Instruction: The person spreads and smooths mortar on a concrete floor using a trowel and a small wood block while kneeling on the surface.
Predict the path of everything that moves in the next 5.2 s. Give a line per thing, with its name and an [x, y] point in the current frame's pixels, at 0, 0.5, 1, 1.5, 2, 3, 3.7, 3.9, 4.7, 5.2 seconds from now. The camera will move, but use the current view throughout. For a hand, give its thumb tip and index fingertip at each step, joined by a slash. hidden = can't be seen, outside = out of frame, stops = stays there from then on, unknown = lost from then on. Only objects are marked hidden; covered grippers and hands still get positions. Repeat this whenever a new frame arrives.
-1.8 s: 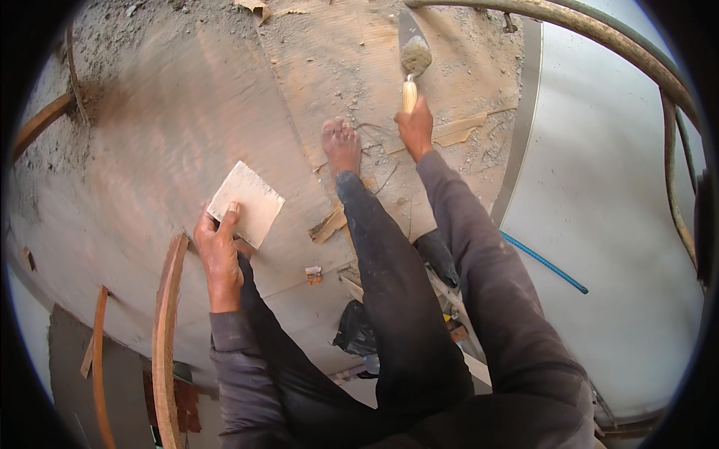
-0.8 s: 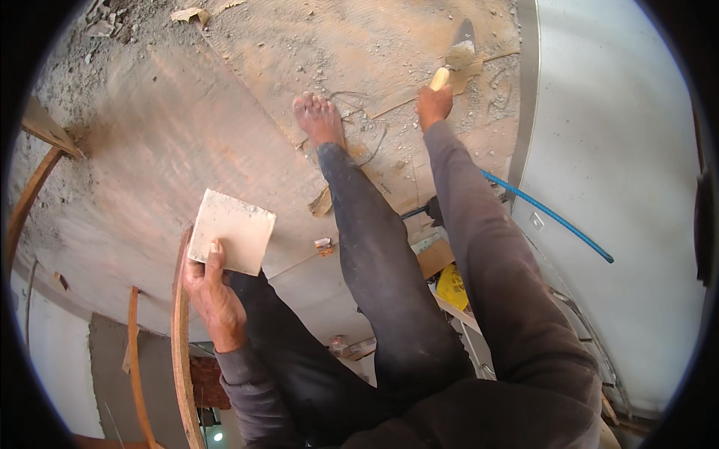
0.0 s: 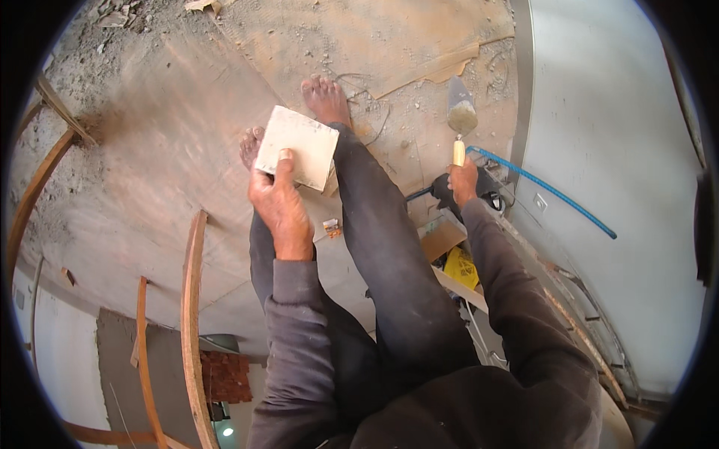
trowel with wooden handle: [461, 123] [455, 184] [467, 215] [488, 160] [504, 130] [504, 107] [517, 73] [505, 73] [510, 76] [462, 34]
small square wood block: [297, 148] [304, 155] [310, 156] [327, 151] [360, 145] [349, 151] [353, 153] [353, 154] [360, 155] [360, 153]
left hand: [284, 152]/[277, 143] [297, 160]/[283, 144] [306, 161]/[290, 150] [327, 150]/[314, 148] [365, 142]/[345, 141] [349, 147]/[334, 146] [353, 151]/[338, 149] [353, 152]/[341, 150] stops
right hand: [448, 164]/[452, 161] [437, 208]/[437, 210] [446, 240]/[444, 240] [468, 172]/[468, 176] [481, 134]/[483, 140] [483, 131]/[489, 132] [496, 91]/[504, 94] [494, 102]/[502, 101] [504, 110]/[511, 107] [457, 74]/[467, 71]

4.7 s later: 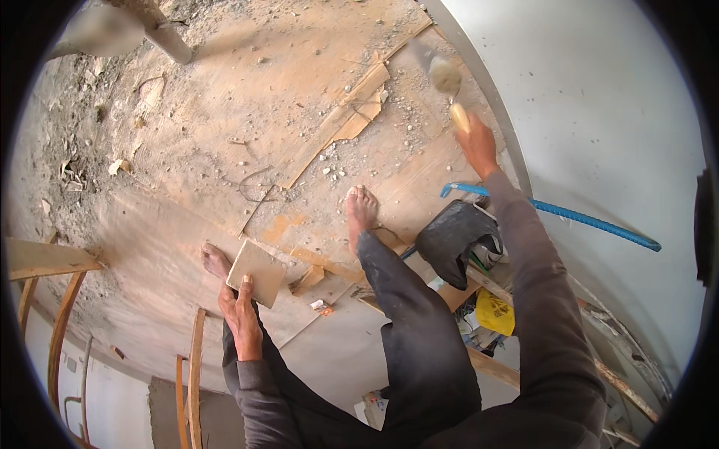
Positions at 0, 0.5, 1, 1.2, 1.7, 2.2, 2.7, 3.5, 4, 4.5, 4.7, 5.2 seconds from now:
trowel with wooden handle: [446, 81] [352, 66] [417, 26] [418, 23] [377, 46] [323, 88] [424, 125] [390, 159] [402, 149] [378, 164] [378, 183] [464, 135]
small square wood block: [257, 273] [255, 271] [249, 270] [249, 271] [252, 270] [249, 274] [252, 276] [254, 284] [251, 285] [254, 286] stops
left hand: [246, 277]/[248, 271] [244, 276]/[245, 269] [241, 276]/[243, 267] [241, 276]/[242, 268] [241, 277]/[243, 267] [238, 279]/[241, 270] [241, 281]/[242, 273] [244, 287]/[246, 277] [243, 288]/[245, 280] [243, 289]/[246, 280] [243, 289]/[247, 280] [241, 294]/[241, 285]
right hand: [456, 129]/[465, 120] [369, 118]/[382, 107] [421, 76]/[431, 69] [417, 70]/[427, 62] [385, 102]/[395, 82] [346, 146]/[349, 118] [435, 181]/[440, 156] [400, 212]/[405, 190] [405, 205]/[413, 184] [395, 217]/[398, 191] [404, 233]/[407, 212] [450, 171]/[460, 166]

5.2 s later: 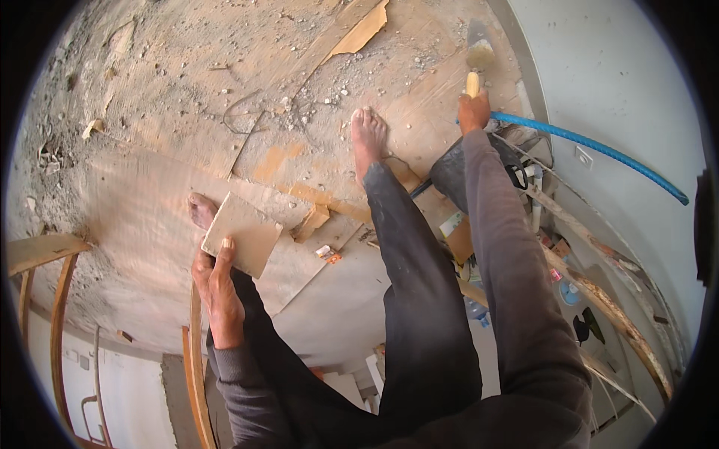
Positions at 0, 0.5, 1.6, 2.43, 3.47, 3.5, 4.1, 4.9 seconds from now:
trowel with wooden handle: [479, 59] [438, 78] [459, 112] [433, 62] [372, 102] [382, 100] [384, 117] [343, 93]
small square wood block: [242, 233] [250, 228] [252, 225] [249, 227] [225, 242] [224, 241] [206, 253] [221, 252]
left hand: [228, 239]/[229, 228] [236, 233]/[237, 224] [238, 229]/[236, 219] [237, 231]/[240, 221] [212, 247]/[218, 237] [211, 248]/[216, 237] [193, 257]/[199, 244] [212, 254]/[209, 252]
right hand: [465, 97]/[476, 93] [439, 135]/[449, 121] [438, 152]/[453, 137] [428, 120]/[443, 94] [382, 166]/[389, 138] [389, 164]/[398, 138] [397, 166]/[406, 149] [377, 151]/[368, 113]

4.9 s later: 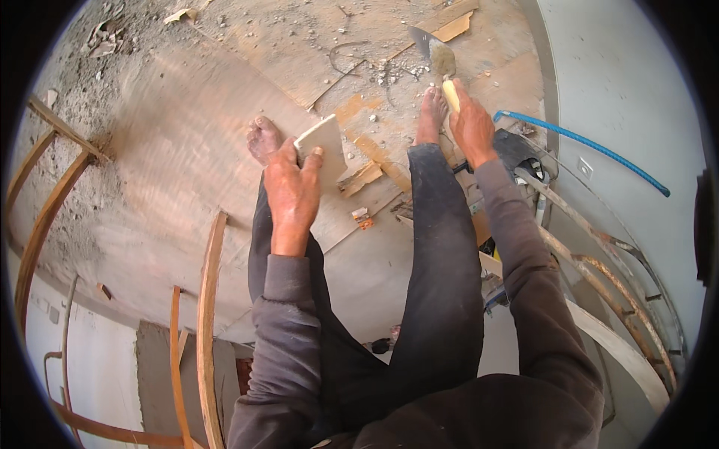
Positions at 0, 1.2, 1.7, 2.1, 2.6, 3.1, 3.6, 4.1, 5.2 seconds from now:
trowel with wooden handle: [442, 64] [420, 45] [433, 137] [397, 161] [400, 130] [340, 111] [418, 117] [418, 93] [366, 123]
small square wood block: [321, 152] [288, 142] [315, 149] [319, 157] [319, 154] [337, 151] [337, 152] [290, 120] [289, 84]
thin plywood sheet: [298, 25] [298, 25] [298, 25] [298, 25] [298, 25] [298, 25] [298, 25] [298, 25] [282, 24]
left hand: [314, 150]/[302, 153] [284, 144]/[276, 142] [313, 148]/[301, 139] [317, 154]/[306, 146] [318, 151]/[308, 147] [332, 149]/[322, 146] [333, 149]/[324, 145] [279, 114]/[282, 114] [278, 80]/[278, 80]
right hand: [456, 113]/[457, 83] [442, 62]/[442, 53] [416, 181]/[425, 177] [372, 188]/[373, 190] [371, 165]/[373, 165] [339, 161]/[345, 155] [393, 154]/[398, 154] [399, 131]/[406, 132] [386, 170]/[392, 163]

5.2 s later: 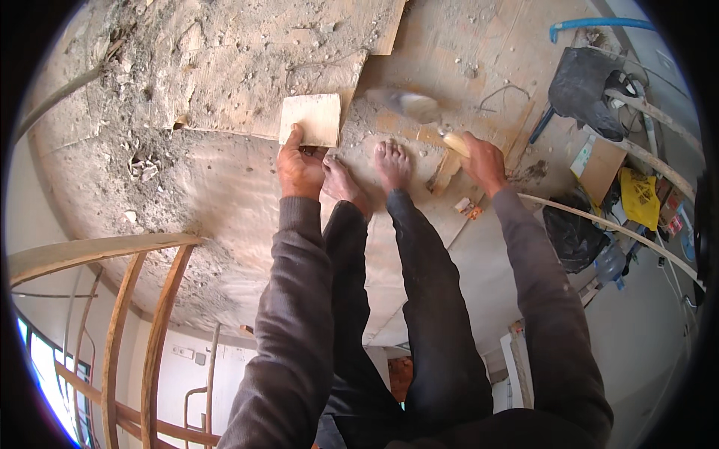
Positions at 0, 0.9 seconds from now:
trowel with wooden handle: [419, 110] [372, 115]
small square wood block: [310, 120] [287, 91]
thin plywood sheet: [275, 67] [241, 74]
left hand: [294, 124]/[299, 121] [266, 103]/[271, 98]
right hand: [465, 152]/[468, 141] [425, 140]/[426, 129]

